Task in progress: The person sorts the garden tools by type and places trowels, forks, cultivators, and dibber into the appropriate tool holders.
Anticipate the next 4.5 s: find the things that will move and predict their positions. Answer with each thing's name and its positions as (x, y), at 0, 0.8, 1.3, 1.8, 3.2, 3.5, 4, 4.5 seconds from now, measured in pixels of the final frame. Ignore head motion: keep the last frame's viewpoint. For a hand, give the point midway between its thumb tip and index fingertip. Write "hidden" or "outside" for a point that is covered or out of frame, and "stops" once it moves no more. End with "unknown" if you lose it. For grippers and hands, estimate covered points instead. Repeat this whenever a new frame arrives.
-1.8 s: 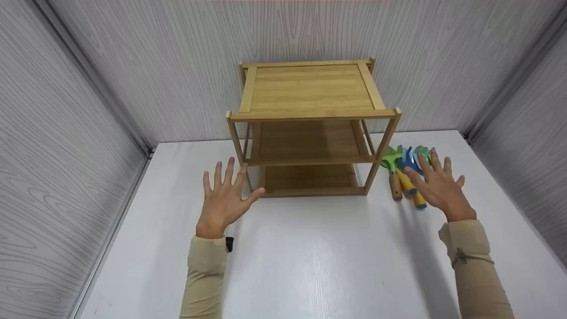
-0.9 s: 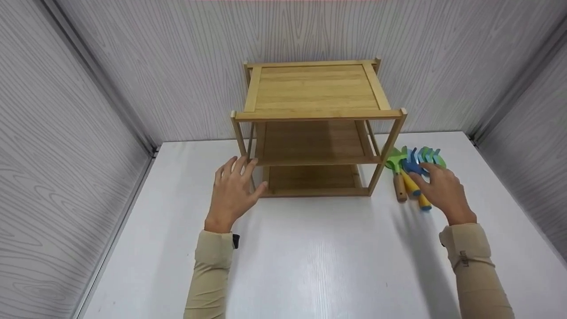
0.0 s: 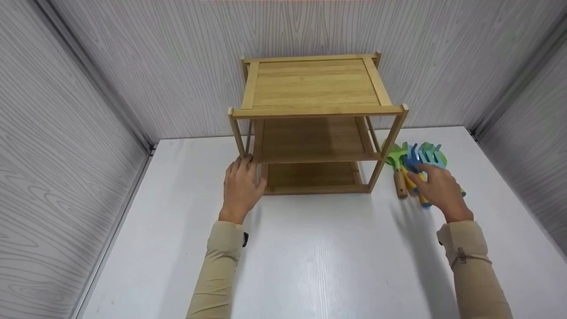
right hand: (407, 165) (407, 162) (411, 162) (409, 159) (407, 163) (406, 163) (403, 164) (394, 172)

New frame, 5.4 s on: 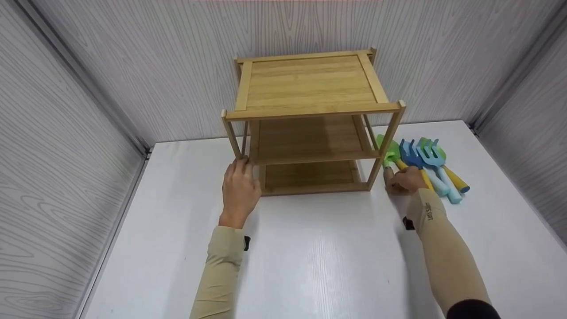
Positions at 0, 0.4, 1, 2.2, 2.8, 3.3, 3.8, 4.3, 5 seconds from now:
green hand rake with wooden handle: (388, 167) (385, 169) (390, 164) (403, 149) (406, 138) (408, 129) (413, 122) (417, 114) (418, 103)
right hand: (387, 175) (386, 172) (390, 169) (403, 155) (406, 144) (410, 137) (413, 130) (417, 122) (419, 113)

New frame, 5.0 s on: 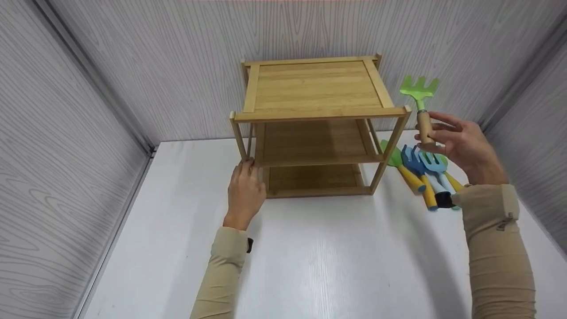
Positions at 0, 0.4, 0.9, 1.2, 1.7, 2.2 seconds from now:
green hand rake with wooden handle: (422, 110) (420, 106) (420, 102) (419, 98) (419, 90) (410, 87)
right hand: (422, 119) (420, 116) (419, 111) (419, 109) (420, 103) (411, 98)

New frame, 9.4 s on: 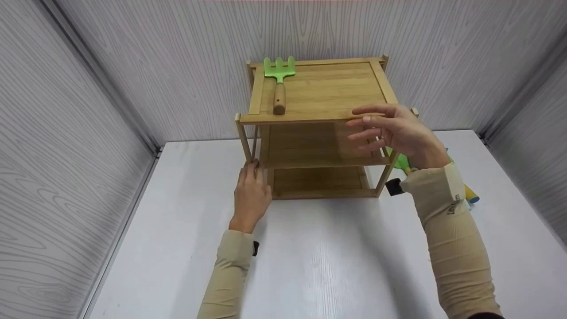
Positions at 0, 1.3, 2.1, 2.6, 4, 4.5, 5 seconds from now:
right hand: (351, 113) (386, 135) (402, 145) (410, 143) (432, 153) (432, 164) (436, 169)

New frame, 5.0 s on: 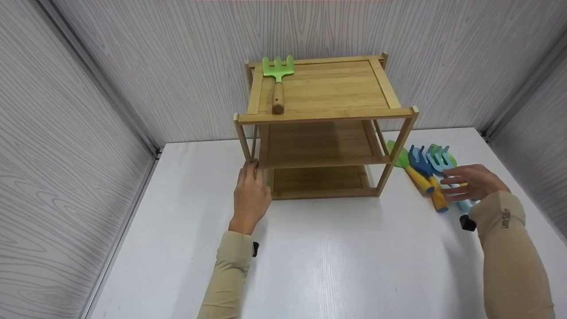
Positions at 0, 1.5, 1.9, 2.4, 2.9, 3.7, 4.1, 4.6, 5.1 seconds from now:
blue cultivator with yellow handle: (431, 177) (431, 177) (426, 176) (427, 172) (432, 166) (430, 162) (428, 162) (431, 157) (434, 144)
right hand: (438, 168) (427, 189) (426, 186) (425, 179) (434, 171) (433, 171) (431, 168) (434, 163) (438, 152)

